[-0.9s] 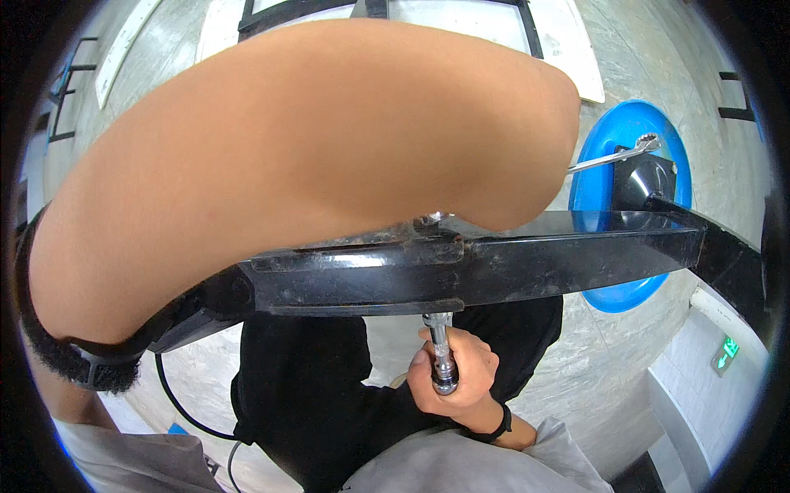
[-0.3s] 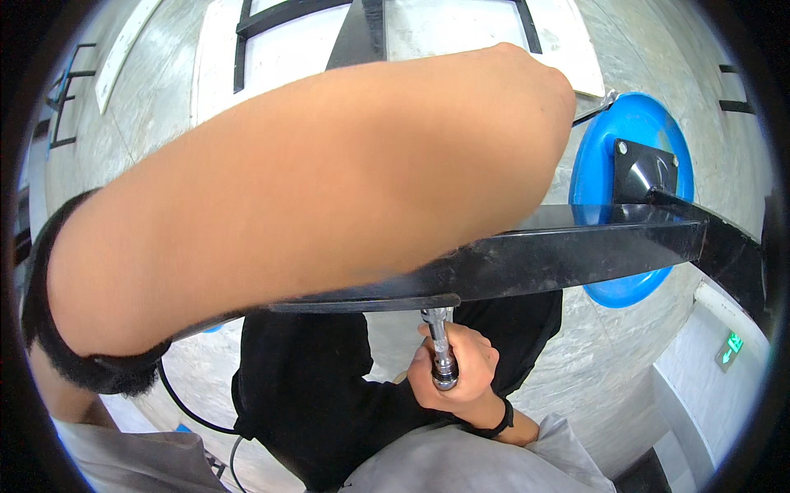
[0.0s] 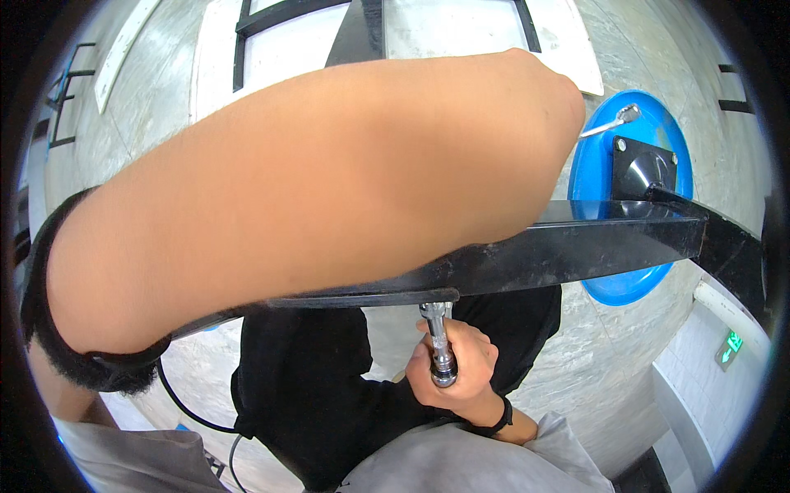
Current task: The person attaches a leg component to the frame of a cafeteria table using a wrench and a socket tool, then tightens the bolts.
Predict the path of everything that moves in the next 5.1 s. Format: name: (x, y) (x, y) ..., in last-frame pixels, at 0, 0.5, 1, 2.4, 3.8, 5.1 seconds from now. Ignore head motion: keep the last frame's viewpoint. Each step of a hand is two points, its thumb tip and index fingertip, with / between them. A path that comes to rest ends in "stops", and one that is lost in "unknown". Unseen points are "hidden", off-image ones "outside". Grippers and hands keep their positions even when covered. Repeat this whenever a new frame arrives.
silver combination wrench: (588, 134) (555, 182) (572, 189) (510, 96) (570, 90) (532, 72)
socket ratchet wrench with black grip: (443, 364) (443, 359) (435, 348) (446, 306) (468, 291) (459, 290)
left hand: (551, 161)/(526, 148) (541, 198)/(502, 187) (537, 205)/(494, 186) (514, 156)/(466, 180) (580, 144)/(520, 134) (506, 139)/(457, 132)
right hand: (424, 348)/(425, 326) (425, 343)/(425, 323) (418, 332)/(423, 312) (428, 303)/(417, 289) (448, 284)/(451, 269) (441, 276)/(437, 283)

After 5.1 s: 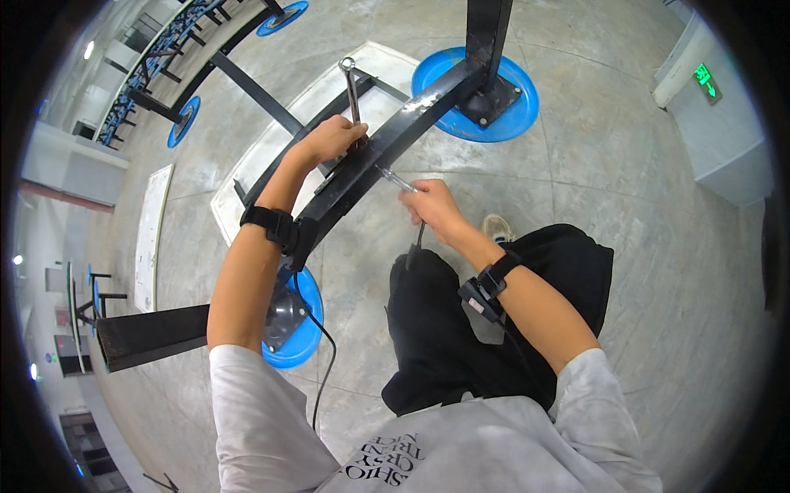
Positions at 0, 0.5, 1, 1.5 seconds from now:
socket ratchet wrench with black grip: (417, 197) (411, 200) (444, 232) (413, 226)
right hand: (401, 196)/(404, 203) (409, 203)/(410, 200) (429, 207)/(426, 218) (409, 189)/(398, 199)

